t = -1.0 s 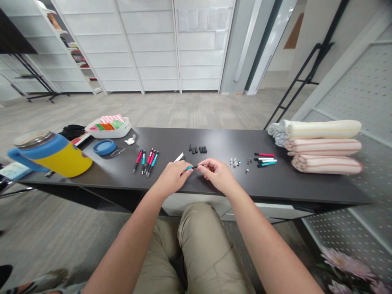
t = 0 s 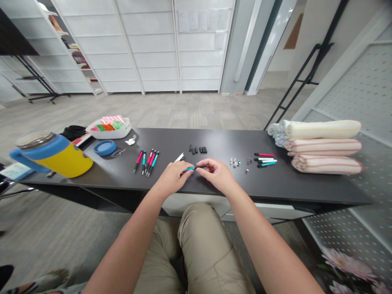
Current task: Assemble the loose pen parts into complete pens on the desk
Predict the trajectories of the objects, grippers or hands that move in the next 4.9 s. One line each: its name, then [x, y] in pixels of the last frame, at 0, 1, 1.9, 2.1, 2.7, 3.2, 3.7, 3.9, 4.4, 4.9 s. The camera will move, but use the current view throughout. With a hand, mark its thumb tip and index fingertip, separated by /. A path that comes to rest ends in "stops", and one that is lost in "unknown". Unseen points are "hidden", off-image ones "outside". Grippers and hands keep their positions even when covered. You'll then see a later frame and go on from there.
black pen grip section: [199, 167] [201, 166] [204, 164] [203, 166] [203, 164] [208, 159] [222, 154] [214, 162] [214, 165] [212, 167]
right hand: [198, 170]/[197, 166] [198, 168]/[197, 165] [199, 167]/[199, 165] [198, 169]/[197, 167] [198, 168]/[198, 163] [204, 161]/[203, 161] [216, 154]/[214, 157] [205, 160]/[204, 162] [200, 166]/[199, 167] [198, 168]/[198, 169]

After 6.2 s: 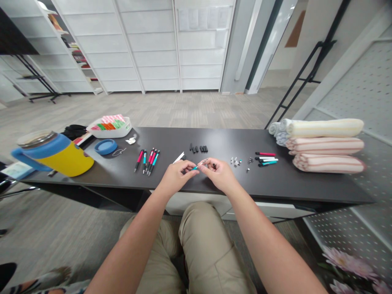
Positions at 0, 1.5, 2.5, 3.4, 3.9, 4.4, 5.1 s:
black pen grip section: [213, 166] hidden [214, 156] [201, 165] [203, 167] [206, 169] [204, 166]

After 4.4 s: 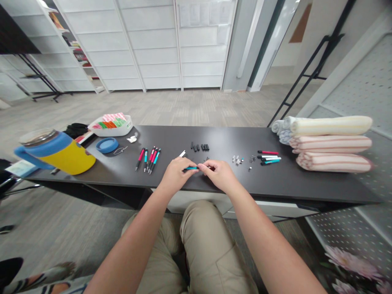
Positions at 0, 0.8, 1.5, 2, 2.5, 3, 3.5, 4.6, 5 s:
teal pen barrel: [191, 168] [190, 167] [188, 165] [193, 168] [191, 166] [188, 166] [188, 164] [171, 155] [162, 157]
black pen grip section: [207, 167] [205, 164] [220, 154] [214, 163] [221, 158] [216, 161] [215, 161] [217, 160] [213, 162]
thin white ink refill: hidden hidden [199, 158] [202, 160] [205, 161] [203, 164] [203, 164] [203, 163] [200, 166]
small white pen insert: hidden hidden hidden hidden hidden hidden [197, 167] [188, 171] [188, 171]
left hand: [197, 170]/[196, 170] [196, 169]/[195, 167] [195, 164]/[196, 164] [198, 169]/[199, 166] [197, 167]/[198, 164] [196, 167]/[193, 167] [193, 163]/[191, 161] [169, 149]/[167, 149] [159, 150]/[164, 147]
right hand: [200, 166]/[201, 173] [200, 163]/[202, 169] [225, 149]/[220, 154] [201, 163]/[200, 163] [213, 154]/[211, 158] [207, 157]/[207, 162] [206, 158]/[207, 162] [209, 156]/[209, 162] [204, 160]/[205, 165]

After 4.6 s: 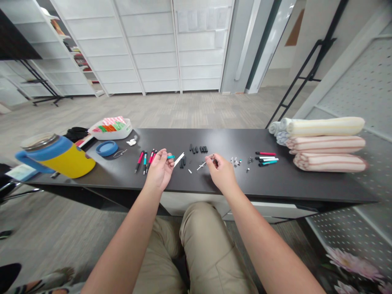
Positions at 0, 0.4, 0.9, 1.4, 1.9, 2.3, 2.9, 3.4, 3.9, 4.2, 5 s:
teal pen barrel: [170, 158] [162, 160] [164, 159] [172, 163] [171, 165] hidden hidden hidden hidden hidden hidden
black pen grip section: [215, 162] [211, 164] [207, 167] [217, 161] [219, 160] [218, 161] [222, 159] hidden hidden hidden hidden
thin white ink refill: [202, 165] [199, 168] [194, 174] [202, 163] [204, 162] [204, 163] [210, 168] [207, 166] [205, 165] stops
small white pen insert: [189, 171] [189, 171] [189, 171] [189, 171] [189, 171] [188, 175] [195, 164] [196, 162] [196, 163] stops
left hand: [168, 151]/[166, 151] [159, 152]/[163, 150] [160, 152]/[166, 150] [171, 154]/[169, 151] [181, 163]/[181, 161] [186, 175]/[189, 175] [195, 165]/[194, 165] stops
right hand: [207, 158]/[208, 164] [203, 162]/[204, 167] [197, 169]/[197, 171] [209, 158]/[208, 161] [211, 156]/[210, 161] [211, 155]/[209, 161] [217, 154]/[216, 163] [209, 158]/[208, 164] [202, 167]/[203, 167] stops

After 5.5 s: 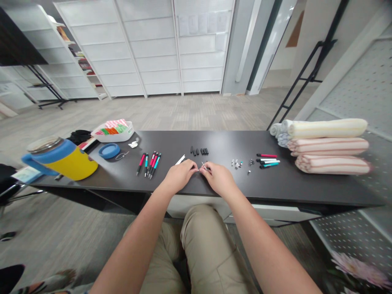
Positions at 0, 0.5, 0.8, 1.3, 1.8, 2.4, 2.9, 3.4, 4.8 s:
teal pen barrel: hidden [186, 165] [186, 165] [186, 165] [187, 165] [189, 165] [190, 164] [191, 164] [193, 162]
thin white ink refill: [204, 166] [213, 169] [208, 163] [206, 163] [209, 163] [212, 161] [211, 161] [206, 167] hidden
small white pen insert: [198, 170] [197, 165] [198, 165] [198, 164] [200, 165] [203, 164] [203, 163] [200, 166] hidden
left hand: [196, 170]/[197, 170] [193, 165]/[194, 167] [193, 165]/[194, 167] [193, 165]/[194, 167] [195, 166]/[196, 167] [201, 164]/[200, 163] [189, 154]/[195, 158] [185, 156]/[187, 157] [187, 156]/[195, 155]
right hand: [201, 170]/[202, 171] [219, 155]/[213, 163] [218, 156]/[213, 160] [216, 157]/[209, 160] [216, 156]/[209, 160] [222, 154]/[216, 159] [225, 154]/[218, 159] [223, 161]/[216, 165] [199, 166]/[193, 160]

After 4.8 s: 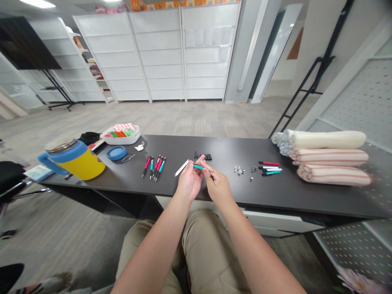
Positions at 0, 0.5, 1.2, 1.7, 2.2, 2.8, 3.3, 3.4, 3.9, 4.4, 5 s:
black pen grip section: hidden hidden hidden [219, 170] [217, 170] [212, 170] [210, 173] stops
left hand: [192, 160]/[199, 160] [189, 159]/[196, 160] [188, 160]/[192, 162] [187, 160]/[190, 161] [187, 160]/[189, 161] [189, 159]/[190, 162] [192, 159]/[192, 161] [192, 159]/[192, 161] [194, 160]/[195, 158] stops
right hand: [204, 170]/[198, 165] [200, 174]/[204, 161] [222, 170]/[213, 169] [225, 169]/[219, 166] [223, 171]/[218, 168] [215, 173]/[212, 170] [209, 174]/[210, 173] [210, 174]/[210, 173] [211, 172]/[209, 175] [210, 172]/[207, 180] [208, 175]/[207, 173]

